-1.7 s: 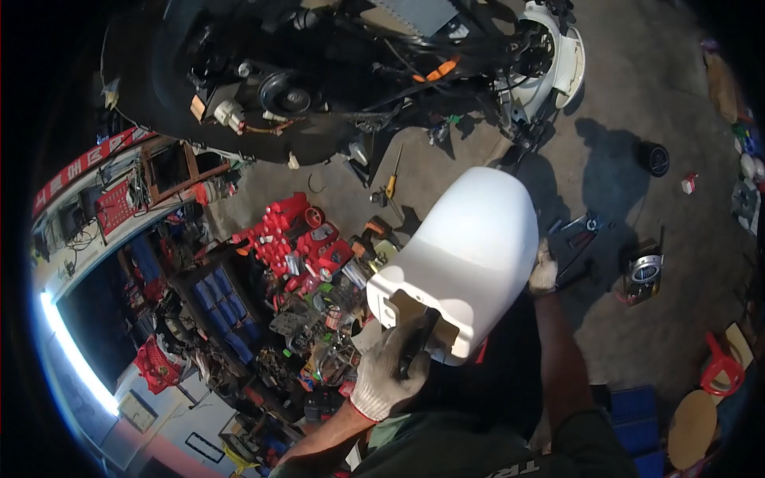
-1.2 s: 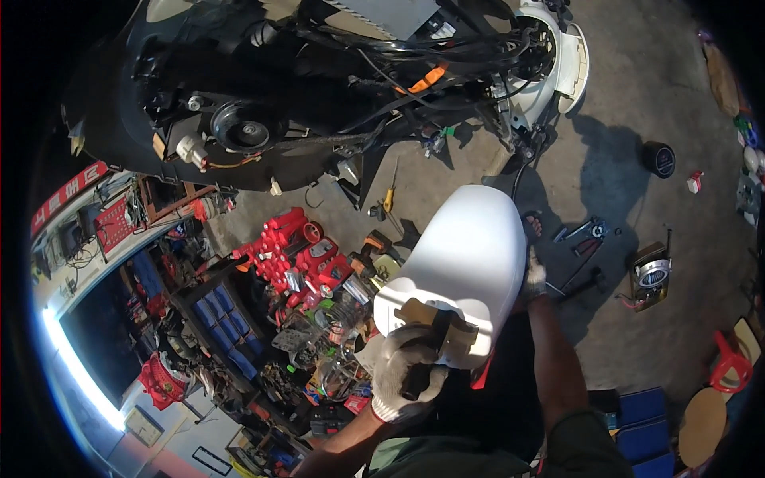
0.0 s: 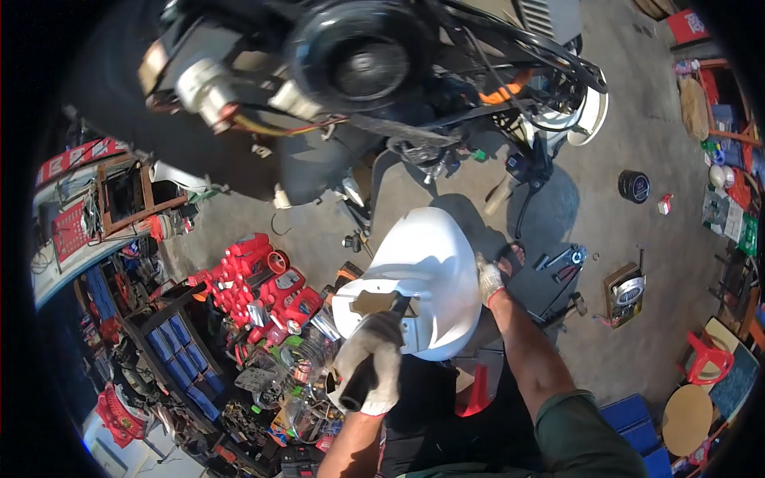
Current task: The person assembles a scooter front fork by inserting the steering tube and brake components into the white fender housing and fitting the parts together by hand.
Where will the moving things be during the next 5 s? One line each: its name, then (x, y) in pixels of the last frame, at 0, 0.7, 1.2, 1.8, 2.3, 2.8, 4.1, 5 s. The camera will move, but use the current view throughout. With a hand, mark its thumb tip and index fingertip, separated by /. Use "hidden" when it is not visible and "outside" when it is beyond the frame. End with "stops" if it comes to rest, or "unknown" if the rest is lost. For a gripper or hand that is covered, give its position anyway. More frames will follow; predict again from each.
white front fender: (418, 282) (414, 267) (413, 275) (423, 338) (416, 271) (418, 265) (415, 263) (415, 272)
black steering tube and fork: (373, 358) (335, 334) (333, 232) (349, 305) (298, 223) (283, 234) (295, 160) (265, 216)
left hand: (392, 332)/(395, 339) (379, 331)/(361, 316) (349, 282)/(342, 255) (383, 308)/(339, 288) (394, 310)/(373, 295) (393, 295)/(379, 290) (390, 269)/(372, 250) (398, 299)/(386, 275)
right hand: (482, 252)/(465, 252) (463, 235)/(447, 242) (462, 202)/(440, 204) unknown

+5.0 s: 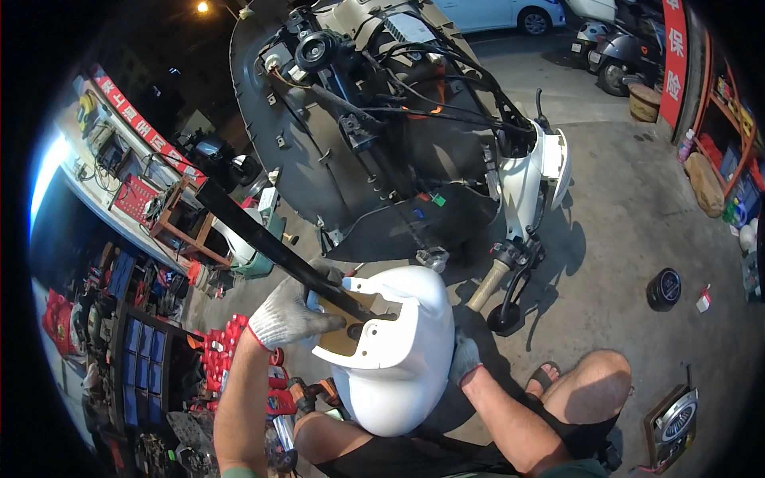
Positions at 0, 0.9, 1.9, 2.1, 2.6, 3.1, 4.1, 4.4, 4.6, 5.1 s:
white front fender: (392, 353) (389, 351) (363, 370) (363, 372) (356, 371) (362, 380) (369, 384) (372, 383) (371, 379) (368, 377)
black steering tube and fork: (281, 253) (282, 252) (299, 254) (300, 256) (309, 242) (308, 245) (292, 252) (284, 260) (278, 267) (281, 272)
silver brake caliper with hose: (432, 257) (432, 257) (452, 253) (459, 254) (473, 248) (331, 310) (328, 331) (329, 331) (329, 333) (331, 339)
left hand: (339, 319)/(336, 285) (329, 315)/(330, 282) (335, 327)/(327, 293) (335, 330)/(324, 298) (334, 327)/(325, 301) (330, 323)/(326, 291) (327, 338)/(321, 313) (323, 343)/(320, 311) (324, 345)/(319, 308) (322, 354)/(305, 311)
right hand: (454, 327)/(434, 324) (453, 292)/(456, 280) (448, 242)/(457, 243) (465, 229)/(472, 226) (497, 179)/(490, 188) (370, 214)/(359, 234) (373, 264)/(365, 274) (378, 269)/(368, 275) (379, 264)/(369, 271) (383, 268)/(370, 275)

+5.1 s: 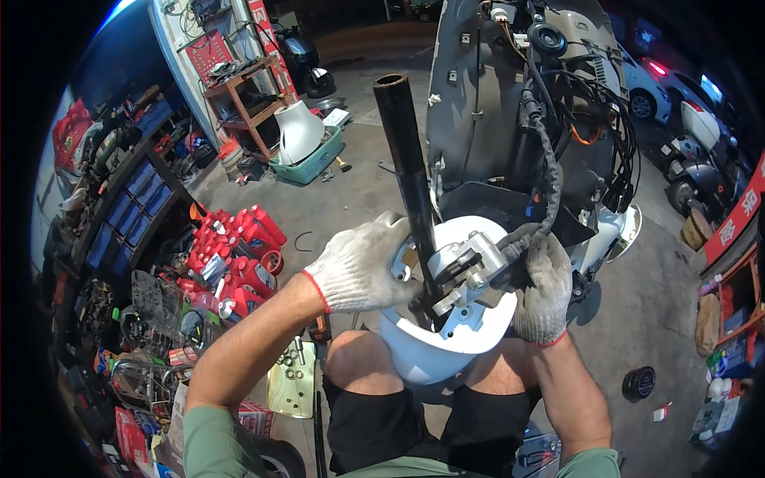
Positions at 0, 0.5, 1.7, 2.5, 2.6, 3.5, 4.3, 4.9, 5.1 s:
black steering tube and fork: (412, 185) (419, 178) (425, 175) (425, 174) (427, 174) (480, 181) (470, 180) (461, 177) (454, 172)
silver brake caliper with hose: (470, 271) (462, 279) (426, 289) (425, 294) (425, 292) (456, 301) (482, 283) (509, 279) (489, 275)
left hand: (412, 284)/(408, 234) (383, 326)/(416, 256) (384, 318)/(404, 256) (381, 316)/(400, 258) (382, 317)/(400, 258) (407, 321)/(432, 247) (441, 242)/(456, 224) (444, 258)/(458, 236) (440, 258)/(453, 236)
right hand: (536, 235)/(515, 234) (527, 235)/(508, 237) (468, 252)/(457, 244) (455, 260)/(453, 252) (457, 264)/(456, 254) (508, 270)/(515, 267) (540, 228)/(537, 233) (566, 228)/(549, 224) (548, 223)/(539, 217)

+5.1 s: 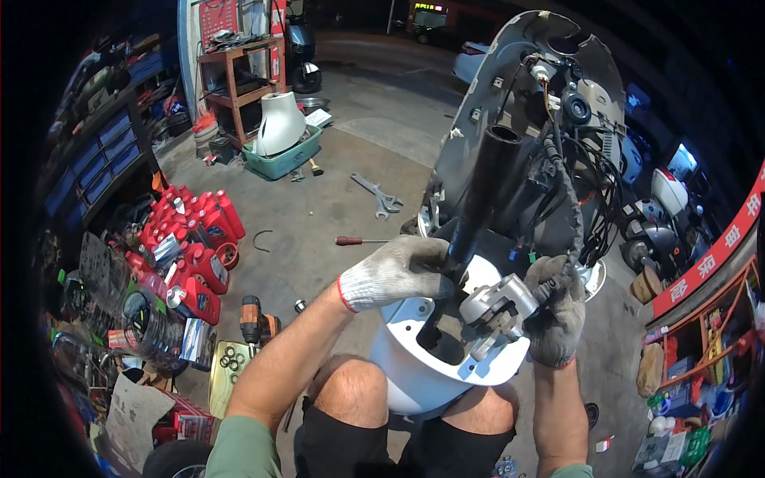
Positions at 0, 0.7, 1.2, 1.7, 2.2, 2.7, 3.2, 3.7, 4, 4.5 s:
white front fender: (440, 356) (438, 357) (437, 356) (436, 354) (442, 349) (441, 348) (437, 343) (442, 331) (443, 324) (429, 319)
black steering tube and fork: (477, 213) (483, 208) (486, 210) (488, 212) (492, 210) (503, 219) (495, 219) (504, 205) (492, 195) (460, 189)
silver brake caliper with hose: (497, 314) (466, 318) (458, 321) (451, 325) (448, 327) (449, 325) (451, 312) (472, 292) (488, 275) (497, 270)
left hand: (450, 293)/(461, 272) (446, 276)/(456, 253) (437, 272)/(448, 257) (414, 254)/(428, 268) (411, 262)/(429, 266) (415, 304)/(429, 313) (408, 298)/(422, 307) (404, 287)/(417, 296) (401, 282)/(413, 290) (391, 271)/(402, 277)
right hand: (561, 276)/(547, 269) (521, 285)/(518, 280) (504, 311)/(503, 297) (477, 323)/(478, 308) (480, 320)/(480, 308) (488, 312)/(483, 305) (495, 279)/(493, 267) (526, 251)/(525, 246) (554, 227)/(549, 226) (545, 241)/(539, 224)

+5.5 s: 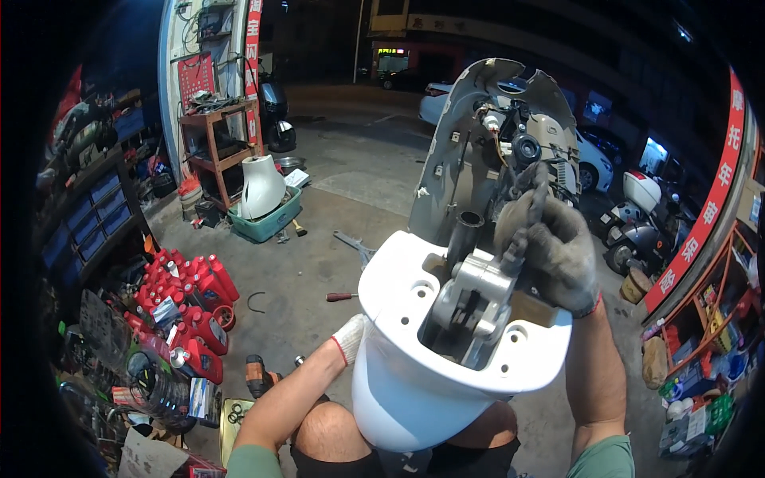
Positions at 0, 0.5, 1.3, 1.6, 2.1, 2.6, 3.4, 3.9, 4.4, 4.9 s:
white front fender: (448, 353) (455, 316) (459, 314) (455, 315) (456, 314) (457, 311) (450, 305) (446, 333) (430, 331) (420, 334)
black steering tube and fork: (463, 241) hidden hidden hidden hidden hidden (456, 225) (459, 249) (464, 273) (472, 276)
silver brake caliper with hose: (476, 301) (476, 244) (509, 287) (513, 297) hidden hidden hidden hidden (447, 332) (447, 332)
left hand: (395, 303)/(411, 303) (387, 297)/(407, 294) (387, 288)/(402, 290) (384, 287)/(400, 289) (383, 287)/(400, 286) (375, 281)/(395, 287) (387, 292)/(405, 296) (382, 302)/(400, 306) (373, 306)/(394, 312) (368, 308)/(392, 315)
right hand: (536, 227)/(515, 223) (544, 175)/(517, 168) (534, 235)/(529, 226) (535, 234)/(539, 246) (542, 180)/(538, 193) (540, 207)/(532, 197) (489, 210)/(499, 192) (478, 271)/(479, 251) (474, 289)/(467, 265) (487, 319)/(458, 274)

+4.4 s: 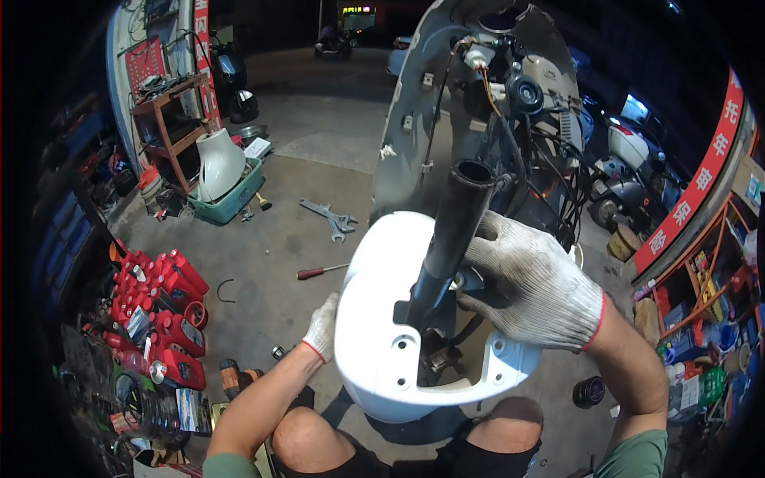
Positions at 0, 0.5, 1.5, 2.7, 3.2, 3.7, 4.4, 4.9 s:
white front fender: (412, 329) (401, 332) (413, 340) (440, 385) (434, 393) (437, 372) (457, 383) (465, 379)
black steering tube and fork: (448, 245) (458, 247) (447, 303) (442, 311) (472, 355) (497, 319) (512, 306) (513, 279)
left hand: (343, 294)/(369, 297) (338, 294)/(368, 299) (341, 294)/(362, 302) (423, 413)/(434, 380) (417, 406)/(405, 376) (446, 402)/(426, 378) (460, 404)/(431, 377) (480, 394)/(456, 367)
right hand: (469, 292)/(458, 258) (487, 330)/(445, 273) (412, 254)/(403, 179) (379, 176)/(378, 179) (414, 225)/(399, 195) (489, 191)/(458, 179) (519, 247)/(478, 200) (520, 237)/(496, 224)

